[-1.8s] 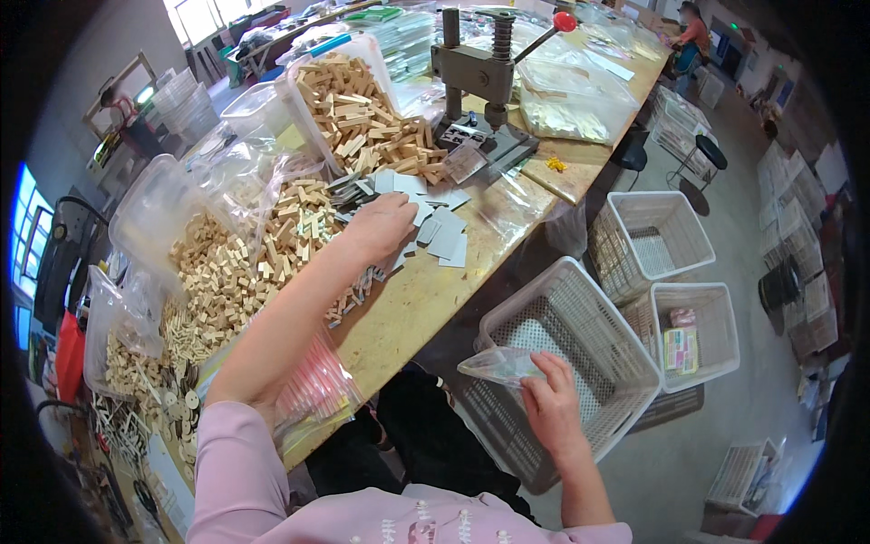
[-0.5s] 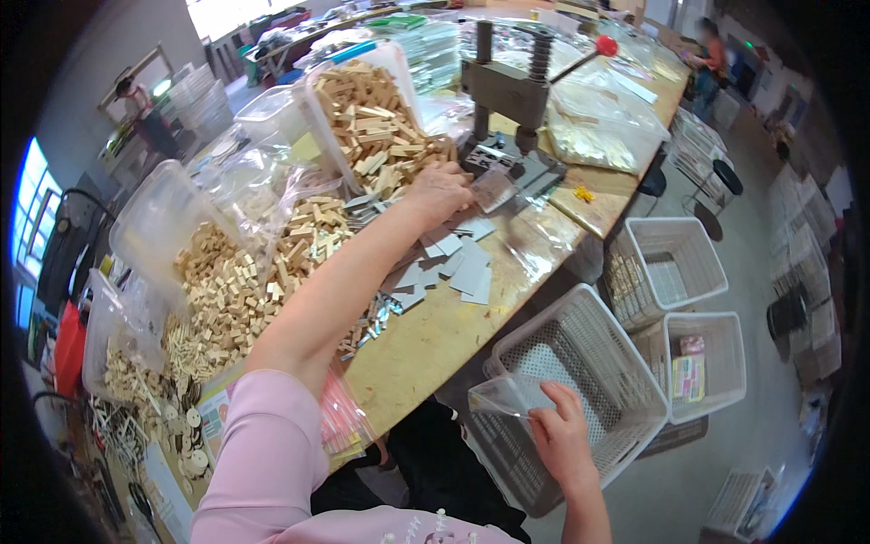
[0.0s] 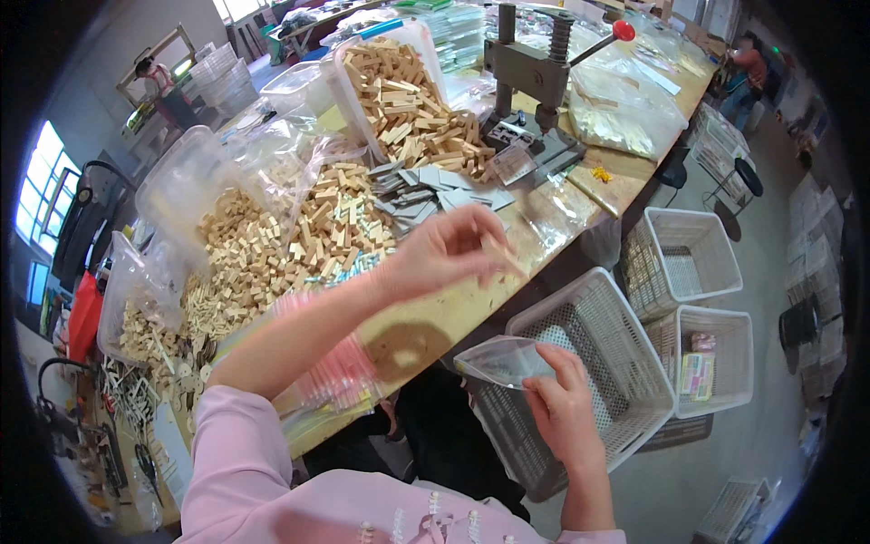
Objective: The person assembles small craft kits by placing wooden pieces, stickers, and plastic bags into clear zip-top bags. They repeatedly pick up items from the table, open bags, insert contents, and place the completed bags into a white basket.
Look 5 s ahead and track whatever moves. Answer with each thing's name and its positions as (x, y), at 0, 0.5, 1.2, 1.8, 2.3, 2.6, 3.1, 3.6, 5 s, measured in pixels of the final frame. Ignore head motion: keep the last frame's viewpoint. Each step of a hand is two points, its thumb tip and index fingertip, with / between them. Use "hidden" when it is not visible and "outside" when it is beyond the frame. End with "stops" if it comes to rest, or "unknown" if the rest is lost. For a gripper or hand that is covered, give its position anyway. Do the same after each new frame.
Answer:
clear zip bag with yellow card: (503, 364) (476, 388) (472, 378) (474, 382) (476, 383) (477, 392) (470, 433) (459, 416) (437, 427)
long wooden block: (504, 254) (473, 396) (477, 392) (481, 397) (482, 398) hidden hidden hidden hidden
left hand: (501, 262)/(504, 245) (440, 343)/(453, 333) (331, 198)/(334, 185) (333, 199)/(333, 187) (331, 195)/(329, 184) (411, 331)/(411, 323) (456, 410)/(459, 403) (431, 442)/(436, 429) (395, 424)/(393, 411)
right hand: (531, 392)/(535, 384) (504, 415)/(507, 409) (497, 406)/(497, 400) (499, 411)/(501, 405) (500, 413)/(502, 405) (505, 419)/(500, 415) (480, 440)/(462, 422) (464, 446)/(465, 441) (453, 453)/(445, 446)

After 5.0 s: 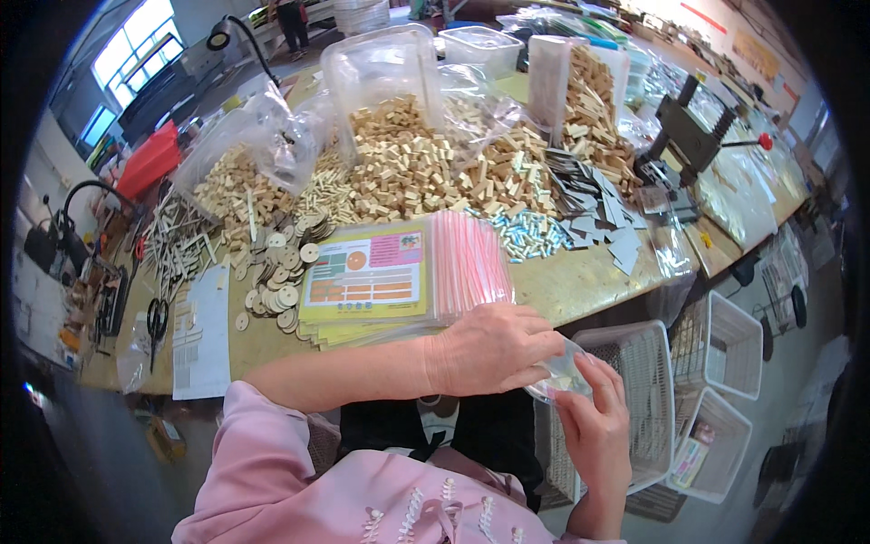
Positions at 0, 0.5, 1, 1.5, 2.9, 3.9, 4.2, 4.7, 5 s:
clear zip bag with yellow card: (563, 375) (456, 433) (443, 402) (430, 394) (431, 387) (427, 395) (429, 394) (405, 398) (406, 398)
left hand: (543, 357)/(547, 344) (410, 208)/(416, 191) (422, 206)/(423, 194) (427, 381)/(431, 364) (364, 193)/(361, 191) (399, 409)/(395, 405) (400, 409)/(395, 405) (328, 339)/(327, 316) (303, 305)/(297, 285)
right hand: (563, 405)/(566, 394) (495, 462)/(494, 451) (476, 425)/(476, 419) (456, 406)/(453, 399) (469, 402)/(465, 400) (438, 416)/(432, 412) stops

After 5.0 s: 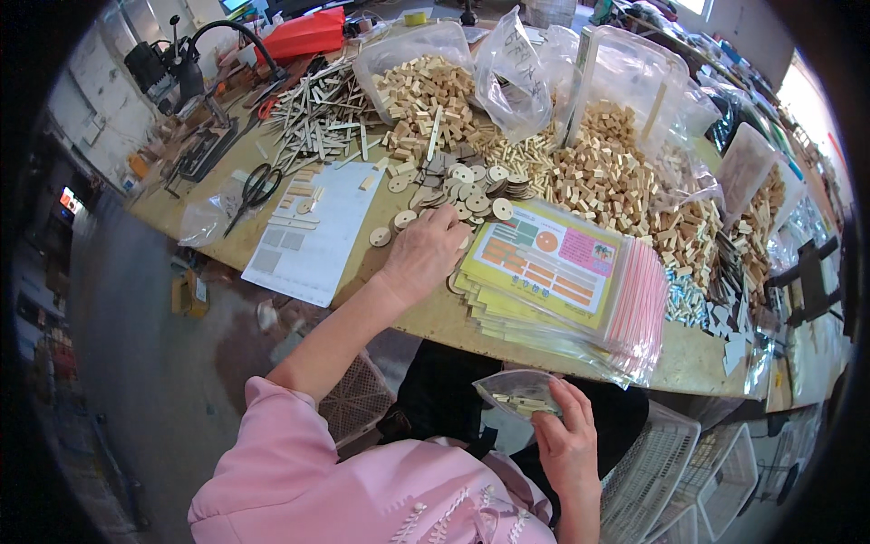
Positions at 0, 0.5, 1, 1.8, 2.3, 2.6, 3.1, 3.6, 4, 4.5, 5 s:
clear zip bag with yellow card: (519, 394) (521, 394) (539, 398) (527, 364) (515, 348) (506, 351) (507, 355) (505, 351) (503, 352) stops
left hand: (458, 252)/(463, 230) (467, 246)/(467, 227) (526, 389)/(532, 369) (494, 366)/(511, 343) (460, 331)/(480, 308) (433, 282)/(443, 267) (401, 156)/(413, 136) (406, 159)/(409, 143) (422, 156)/(418, 145) (394, 128)/(410, 131) (417, 143)/(415, 143)
right hand: (540, 424)/(540, 416) (547, 423)/(546, 416) (545, 415)/(545, 409) (520, 394)/(517, 381) (531, 380)/(527, 368) (546, 382)/(546, 368) (540, 387)/(540, 372) (542, 378)/(540, 365) (549, 373)/(540, 362) (538, 386)/(537, 371) (540, 388)/(539, 374)

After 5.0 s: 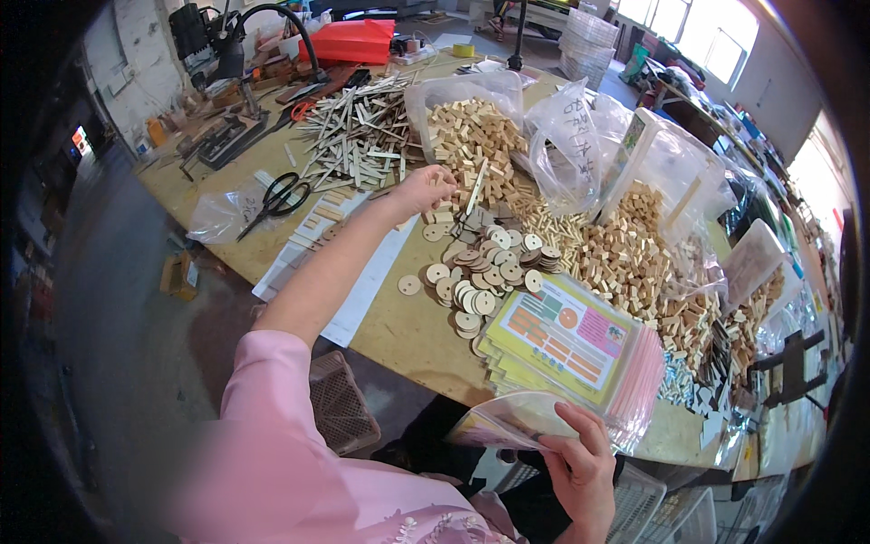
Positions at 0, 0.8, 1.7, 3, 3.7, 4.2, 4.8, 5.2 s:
clear zip bag with yellow card: (513, 422) (524, 425) (554, 432) (542, 460) (548, 446) (542, 446) (533, 461) (529, 462)
bunch of short wooden blocks: (450, 181) hidden (561, 416) (534, 453) (538, 449) hidden hidden hidden
bunch of thin flat wooden sticks: hidden hidden hidden hidden hidden (400, 160) (490, 309) (501, 341)
left hand: (455, 189)/(452, 188) (466, 195)/(457, 185) (558, 426)/(572, 411) (462, 328)/(467, 318) (391, 159)/(394, 153) (400, 156)/(394, 162) (496, 302)/(515, 306) (512, 358)/(530, 355)
right hand: (544, 452)/(547, 441) (550, 458)/(555, 448) (558, 465)/(567, 459) (557, 483)/(557, 477) (561, 470)/(560, 464) (557, 470)/(556, 464) (557, 483)/(559, 478) (550, 492)/(552, 487)

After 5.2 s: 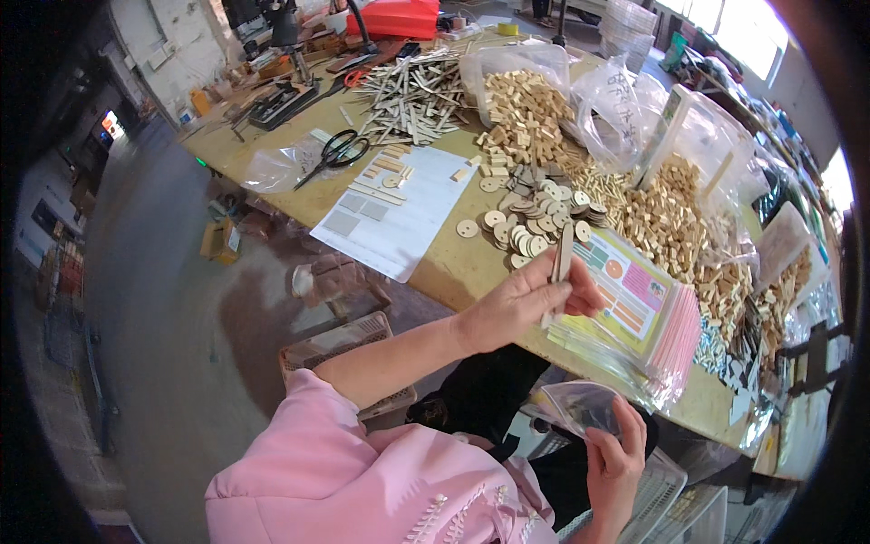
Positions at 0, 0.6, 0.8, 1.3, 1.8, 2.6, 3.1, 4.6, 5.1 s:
clear zip bag with yellow card: (574, 409) (598, 413) (589, 410) (597, 432) (581, 423) (587, 441) (580, 462) (625, 516) (594, 511)
bunch of thin flat wooden sticks: (560, 269) hidden hidden hidden hidden hidden (583, 441) hidden hidden
left hand: (570, 285)/(586, 284) (582, 394)/(600, 362) (559, 418)/(582, 380) (578, 405)/(566, 407) (558, 386)/(551, 393) (539, 419)/(544, 418) (571, 431)/(574, 439) (564, 450)/(569, 449) (633, 341)/(644, 327)
right hand: (591, 444)/(595, 437) (595, 444)/(601, 437) (600, 441)/(605, 431) (627, 450)/(636, 437) (617, 441)/(619, 436) (637, 449)/(637, 442) (587, 521)/(584, 519) (632, 541)/(634, 532) (584, 526)/(584, 523)

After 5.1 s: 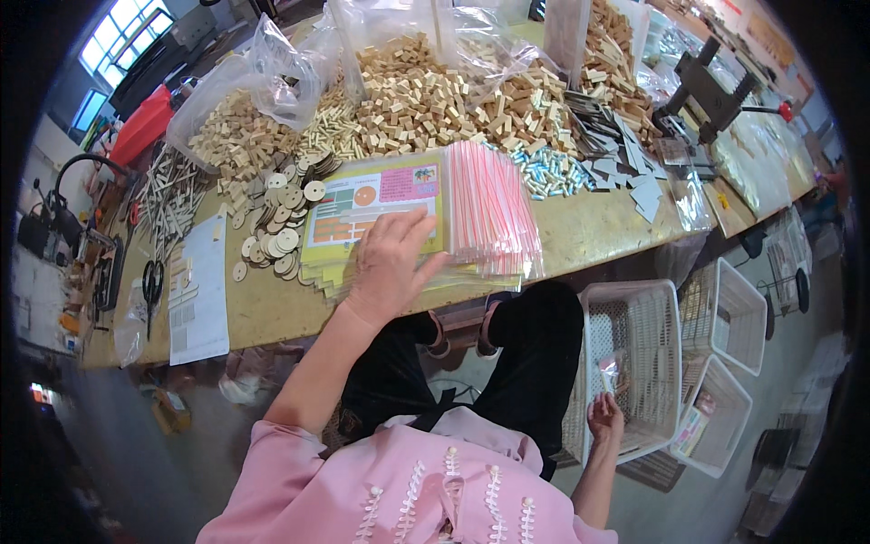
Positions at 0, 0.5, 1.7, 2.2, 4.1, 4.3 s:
clear zip bag with yellow card: (378, 204) (377, 204) (330, 202) (436, 310) (457, 345) (459, 349)
left hand: (433, 241)/(433, 220) (415, 235)/(406, 237) (371, 271)/(359, 265) (453, 403)/(463, 395) (447, 349)/(443, 343) (450, 350)/(446, 344)
right hand: (610, 396)/(608, 394) (594, 316)/(578, 320) (457, 273)/(445, 249) (526, 361)/(519, 362) (494, 373)/(488, 369) (496, 379)/(489, 374)

